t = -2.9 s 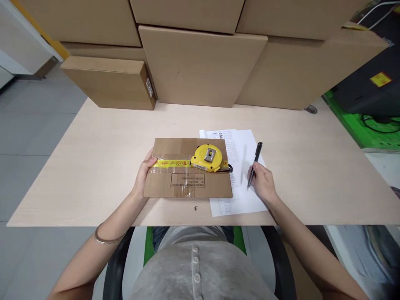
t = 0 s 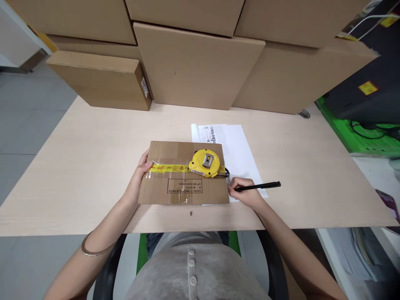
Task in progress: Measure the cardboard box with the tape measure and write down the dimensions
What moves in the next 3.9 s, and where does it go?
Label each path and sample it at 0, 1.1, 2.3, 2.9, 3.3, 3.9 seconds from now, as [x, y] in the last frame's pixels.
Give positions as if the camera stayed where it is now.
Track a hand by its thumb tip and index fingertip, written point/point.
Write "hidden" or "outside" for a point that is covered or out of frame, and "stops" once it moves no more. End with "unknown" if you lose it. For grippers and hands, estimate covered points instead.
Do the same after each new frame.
black pen: [258, 187] [259, 187] hidden [227, 157] stops
yellow tape measure: [205, 163] [205, 163] [209, 163] [164, 163] [247, 164] [244, 165]
left hand: [153, 159]/[158, 148] [154, 159]/[158, 148] [138, 158]/[161, 151] [148, 164]/[162, 153] stops
right hand: [225, 187]/[238, 194] [225, 188]/[239, 193] [214, 161]/[216, 148] [160, 175]/[152, 154] [246, 174]/[246, 155] [233, 179]/[241, 160]

